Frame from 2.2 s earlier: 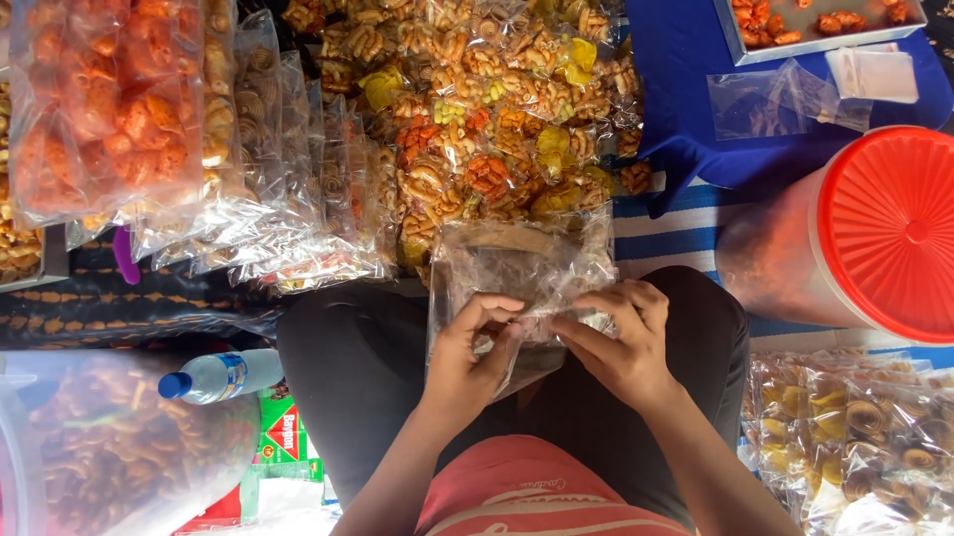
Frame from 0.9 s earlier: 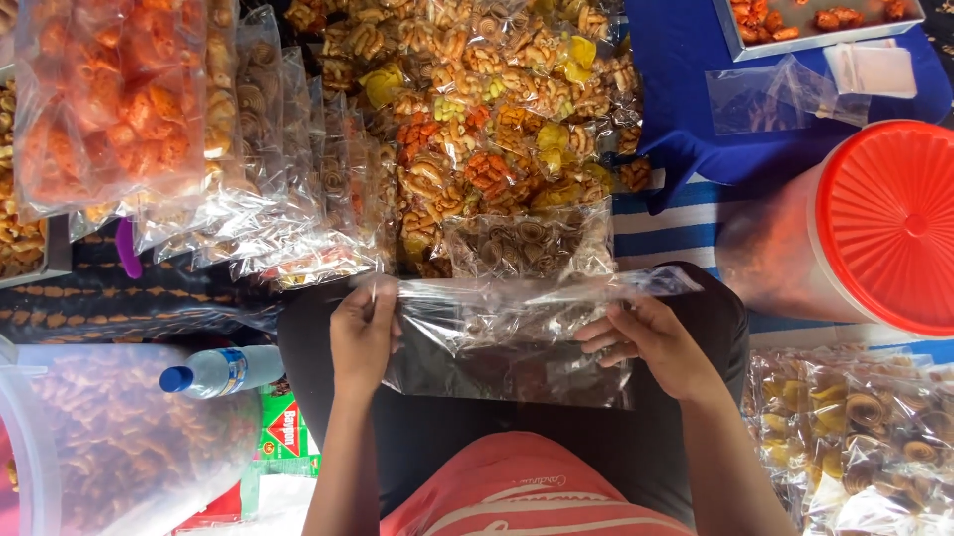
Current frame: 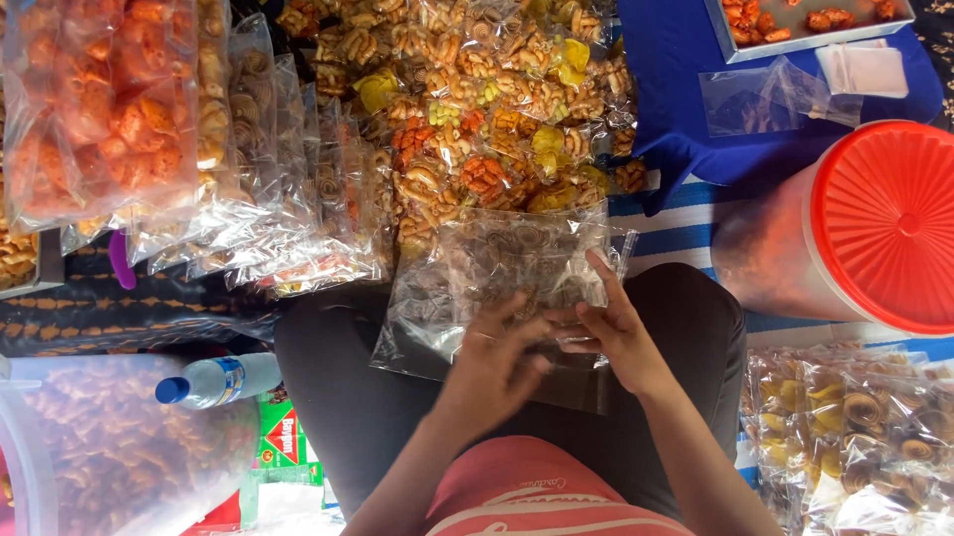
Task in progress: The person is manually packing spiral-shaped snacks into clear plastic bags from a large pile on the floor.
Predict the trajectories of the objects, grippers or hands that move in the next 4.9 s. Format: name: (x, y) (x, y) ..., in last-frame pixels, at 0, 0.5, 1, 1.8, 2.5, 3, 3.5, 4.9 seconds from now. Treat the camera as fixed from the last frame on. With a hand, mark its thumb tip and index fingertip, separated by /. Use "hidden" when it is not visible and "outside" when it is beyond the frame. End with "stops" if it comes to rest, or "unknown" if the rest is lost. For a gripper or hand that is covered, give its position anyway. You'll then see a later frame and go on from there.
large clear plastic bag: (504, 316) (486, 309) (491, 304) (491, 301) (496, 300) (499, 322) (504, 330) (567, 295)
small packet of brown spiral snacks: hidden hidden hidden (482, 34) (626, 105) (628, 227) (625, 229) (563, 302)
left hand: (537, 355)/(536, 330) (562, 375)/(555, 318) (559, 377)/(561, 320) (555, 374)/(566, 324) (549, 366)/(552, 315) (538, 382)/(534, 336) (546, 395)/(544, 346) (628, 411)/(647, 359)
right hand: (579, 308)/(589, 254) (571, 281)/(562, 276) (521, 104)/(511, 102) (472, 42)/(502, 41) (613, 132)/(637, 109) (617, 233)/(629, 216) (617, 230)/(628, 217) (594, 346)/(583, 297)

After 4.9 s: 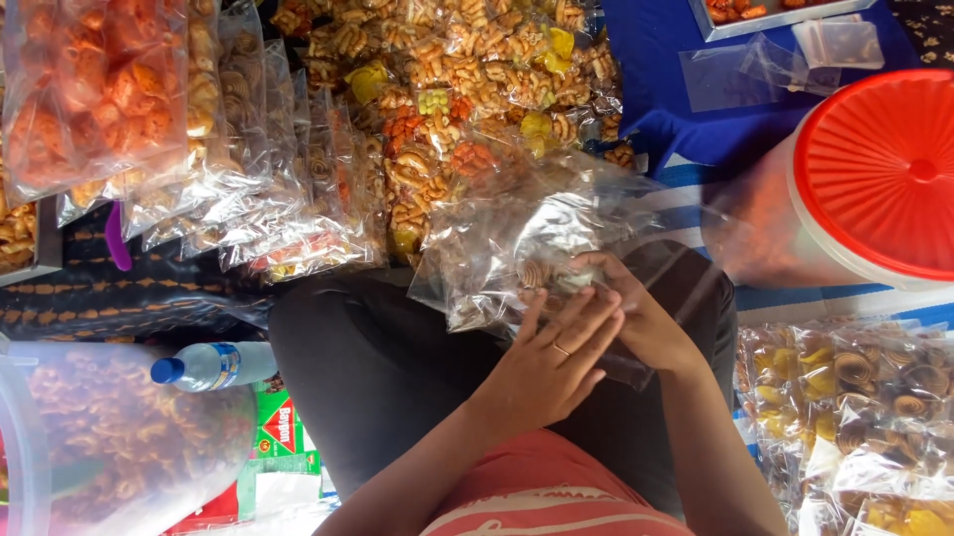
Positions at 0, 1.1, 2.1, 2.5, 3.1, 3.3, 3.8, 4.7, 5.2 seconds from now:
large clear plastic bag: (549, 261) (564, 287) (532, 259) (515, 284) (512, 271) (512, 269) (514, 275) (565, 275) (565, 280)
small packet of brown spiral snacks: (546, 271) (505, 258) (472, 295) (441, 299) (434, 294) (435, 295) (435, 305) hidden hidden
small packet of brown spiral snacks: hidden hidden (616, 224) (622, 213) (628, 202) (630, 200) (653, 286) (565, 279) (546, 290)
left hand: (610, 370)/(626, 316) (443, 270)/(413, 245) (427, 278)/(429, 275) (421, 292)/(415, 299) (424, 295)/(419, 310) (420, 299)/(419, 308) (419, 307)/(418, 310) (474, 322)/(446, 308) (478, 337)/(472, 313)
right hand: (577, 312)/(566, 266) (539, 304)/(545, 262) (529, 324)/(521, 285) (666, 207)/(658, 206) (613, 204)/(623, 202) (624, 206)/(643, 197) (634, 283)/(648, 257) (584, 292)/(594, 312) (562, 303)/(558, 296)

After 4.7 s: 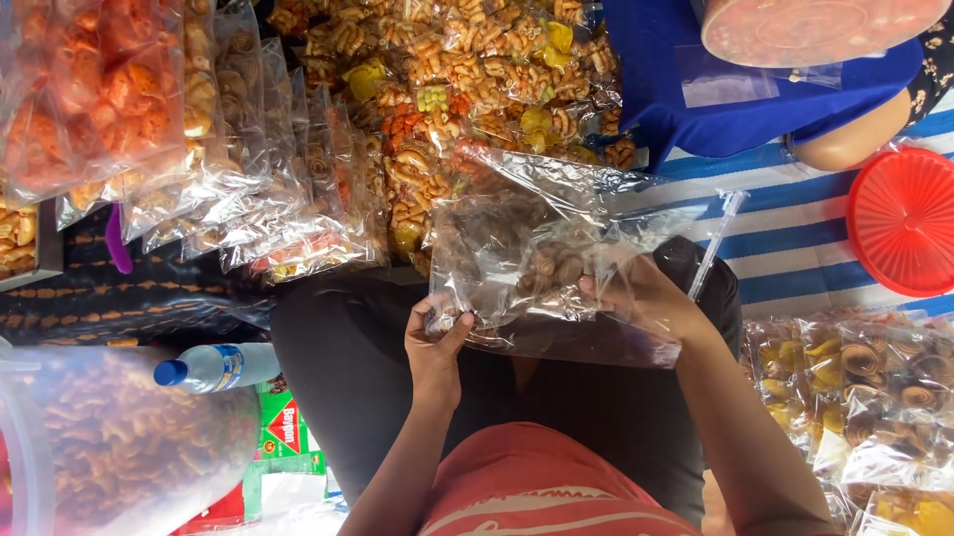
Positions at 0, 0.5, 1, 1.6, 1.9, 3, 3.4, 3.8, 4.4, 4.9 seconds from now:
large clear plastic bag: (563, 265) (564, 270) (556, 285) (554, 297) (547, 288) (546, 238) (556, 255) (550, 250) stops
small packet of brown spiral snacks: (563, 268) (545, 280) (521, 299) (519, 318) (512, 310) hidden hidden hidden hidden hidden
left hand: (473, 313)/(446, 301) (478, 329)/(472, 305) (503, 360)/(499, 323) (484, 347)/(493, 332) (485, 320)/(490, 315) (479, 253)/(477, 224) (514, 260)/(493, 220) (516, 260)/(495, 216) (515, 262)/(494, 216) (501, 252)/(480, 212)
right hand: (582, 282)/(593, 301) (561, 292)/(556, 285) (549, 317)/(542, 268) (542, 325)/(523, 294) (609, 310)/(536, 288) (656, 131)/(652, 100) (577, 112)/(591, 88) (573, 124)/(608, 60) (585, 132)/(590, 81) (592, 102)/(604, 78)

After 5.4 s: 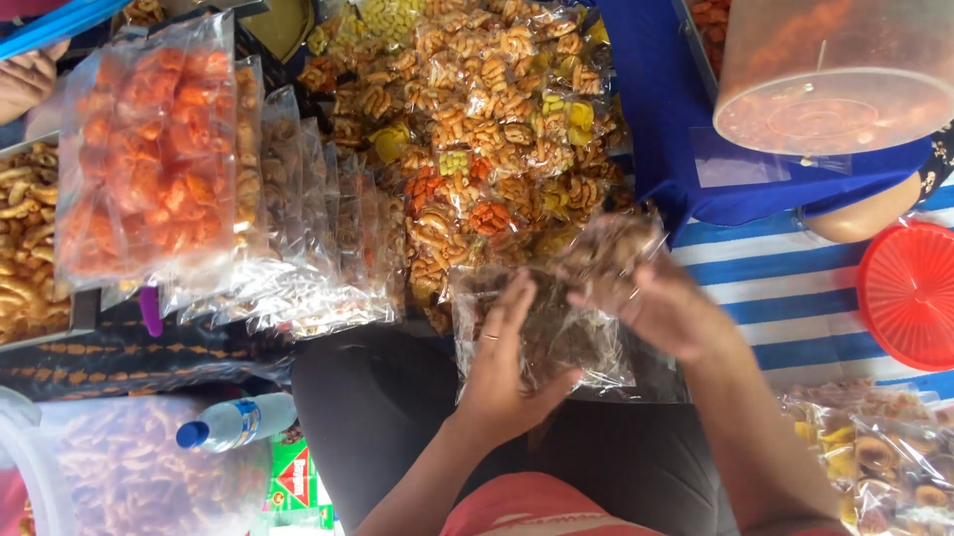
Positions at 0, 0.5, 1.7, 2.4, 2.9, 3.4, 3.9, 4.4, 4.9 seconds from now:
small packet of brown spiral snacks: (614, 256) (586, 341) (558, 335) (564, 373) (596, 345) (596, 320) (707, 309) (690, 309) (634, 301)
small packet of brown spiral snacks: (596, 268) (443, 333) (485, 361) (499, 389) (494, 353) (482, 333) (468, 352) (468, 350) (474, 345)
left hand: (579, 371)/(532, 281) (439, 353)/(386, 321) (475, 366)/(514, 376) (541, 409)/(536, 387) (484, 372)/(470, 314) (474, 353)/(470, 316) (471, 358)/(454, 379) (471, 358)/(446, 383) (468, 365)/(474, 355)
right hand: (637, 275)/(593, 223) (569, 343)/(575, 338) (578, 348)/(580, 354) (534, 397)/(537, 337) (637, 314)/(642, 322) (626, 301)/(617, 282) (710, 292)/(735, 291) (713, 296)/(724, 294) (649, 300)/(644, 278)

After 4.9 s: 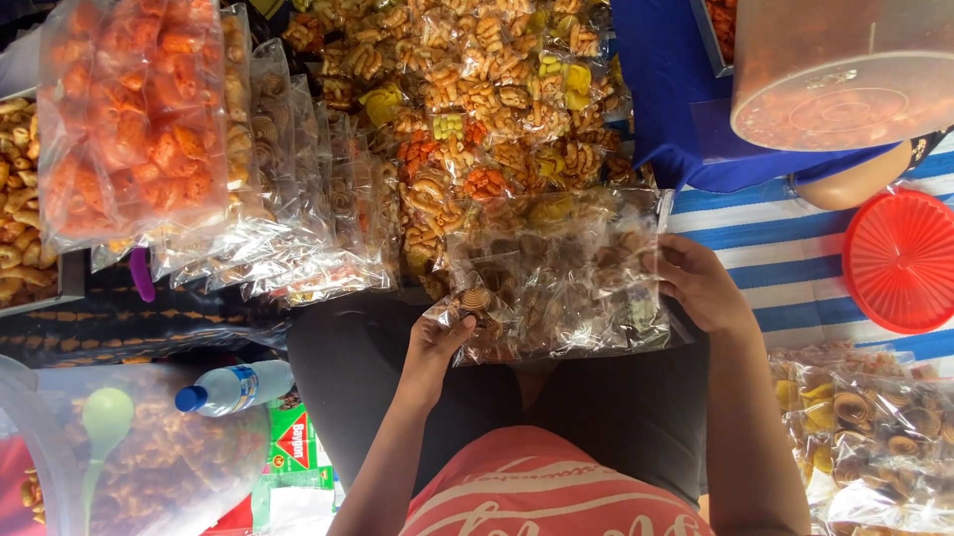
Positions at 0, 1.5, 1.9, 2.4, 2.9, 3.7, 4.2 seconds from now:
small packet of brown spiral snacks: (629, 264) (519, 269) (500, 267) (497, 255) hidden hidden hidden
small packet of brown spiral snacks: (470, 308) (476, 314) (501, 324) (480, 288) (489, 266) (520, 313) (528, 330)
left hand: (465, 327)/(470, 318) (470, 336)/(476, 327) (525, 337)/(519, 309) (477, 307)/(478, 289) (486, 289)/(489, 292) (518, 328)/(502, 306) (518, 327)/(518, 317)
right hand: (644, 262)/(640, 240) (550, 308)/(519, 251) (543, 315)/(508, 255) (534, 290)/(505, 257) (595, 268)/(571, 247) (530, 335)/(532, 299) (585, 334)/(567, 325)

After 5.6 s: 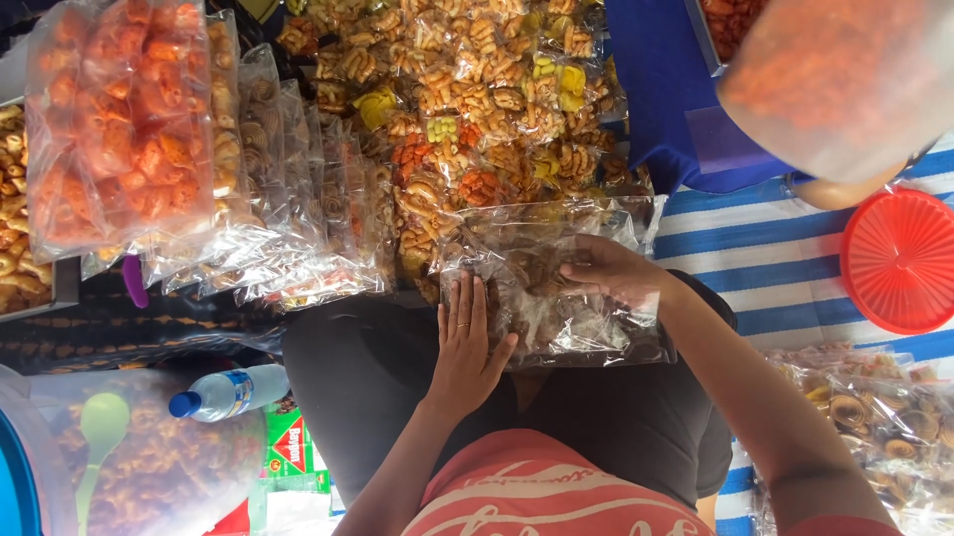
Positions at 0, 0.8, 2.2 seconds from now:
large clear plastic bag: (555, 283) (549, 290) (561, 305)
small packet of brown spiral snacks: (544, 275) (515, 275) (516, 278)
left hand: (518, 334)/(482, 279) (524, 340)/(504, 287) (538, 345)/(525, 290)
right hand: (561, 269)/(557, 264) (520, 287)/(525, 256) (556, 302)/(535, 266)

